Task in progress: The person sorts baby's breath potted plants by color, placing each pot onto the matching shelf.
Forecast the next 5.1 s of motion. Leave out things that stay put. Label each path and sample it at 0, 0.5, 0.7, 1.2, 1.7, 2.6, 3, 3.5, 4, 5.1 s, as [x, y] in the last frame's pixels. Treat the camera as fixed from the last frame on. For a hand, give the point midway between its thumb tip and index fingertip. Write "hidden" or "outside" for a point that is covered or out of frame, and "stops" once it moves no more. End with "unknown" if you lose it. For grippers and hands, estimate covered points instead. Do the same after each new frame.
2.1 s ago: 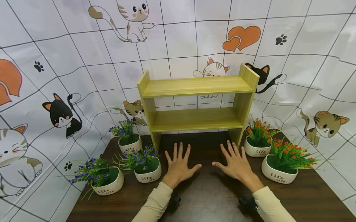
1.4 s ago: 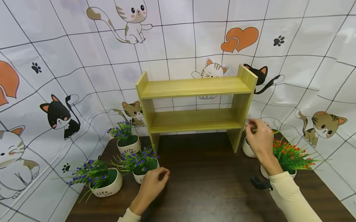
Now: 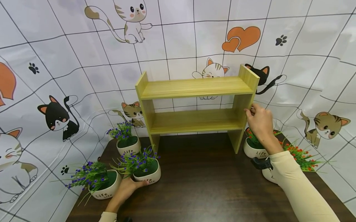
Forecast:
white pot with purple flowers: [145, 169] [149, 168] [153, 164] [178, 150] [197, 137] [219, 122] [223, 118] [225, 116] [228, 113] [227, 112]
left hand: [142, 172] [147, 169] [152, 166] [175, 154] [194, 141] [211, 125] [216, 120] [218, 117] [221, 113] [211, 112]

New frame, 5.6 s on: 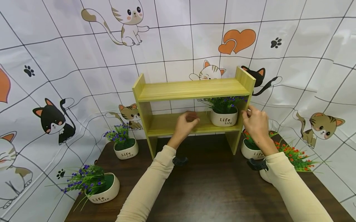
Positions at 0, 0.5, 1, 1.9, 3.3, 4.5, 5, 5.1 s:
left hand: [196, 117] [177, 126] [159, 138] [116, 161] [83, 192] [98, 185] [99, 181] [100, 180]

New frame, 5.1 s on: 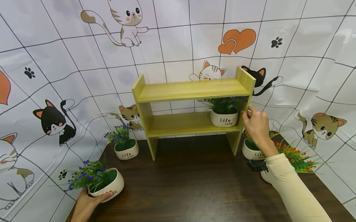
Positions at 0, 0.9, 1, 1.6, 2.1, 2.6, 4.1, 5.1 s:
white pot with purple flowers: [103, 181] [138, 160] [141, 158] [158, 148] [170, 138] [182, 126] [191, 116] [194, 114]
left hand: [101, 181] [136, 163] [140, 161] [154, 150] [168, 141] [180, 128] [187, 115] [187, 112]

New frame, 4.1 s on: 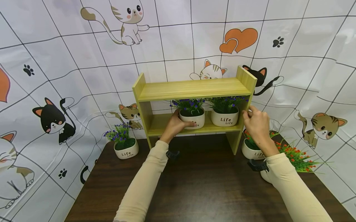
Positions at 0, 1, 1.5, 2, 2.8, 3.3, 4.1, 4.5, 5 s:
left hand: [187, 114] [187, 111] [179, 115] [150, 131] [112, 147] [116, 147] [122, 148] stops

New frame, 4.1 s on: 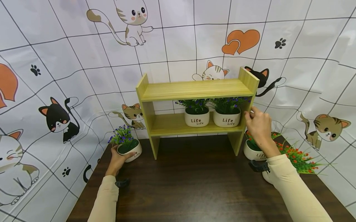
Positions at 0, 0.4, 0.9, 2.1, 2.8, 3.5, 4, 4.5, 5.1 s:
white pot with purple flowers: [128, 146] [128, 146] [128, 146] [125, 140] [134, 134] [154, 126] [165, 122] [169, 120] [169, 118]
left hand: [125, 148] [126, 149] [126, 148] [122, 142] [131, 138] [150, 130] [161, 126] [164, 122] [162, 118]

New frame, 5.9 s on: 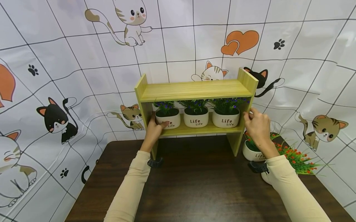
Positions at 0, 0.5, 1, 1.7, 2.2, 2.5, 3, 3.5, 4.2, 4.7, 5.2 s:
left hand: [159, 115] [157, 118] [143, 119] stops
right hand: [244, 111] [244, 111] [244, 111] [243, 111] [257, 114] [274, 119] [302, 127] [321, 140] [314, 162] [296, 171] unknown

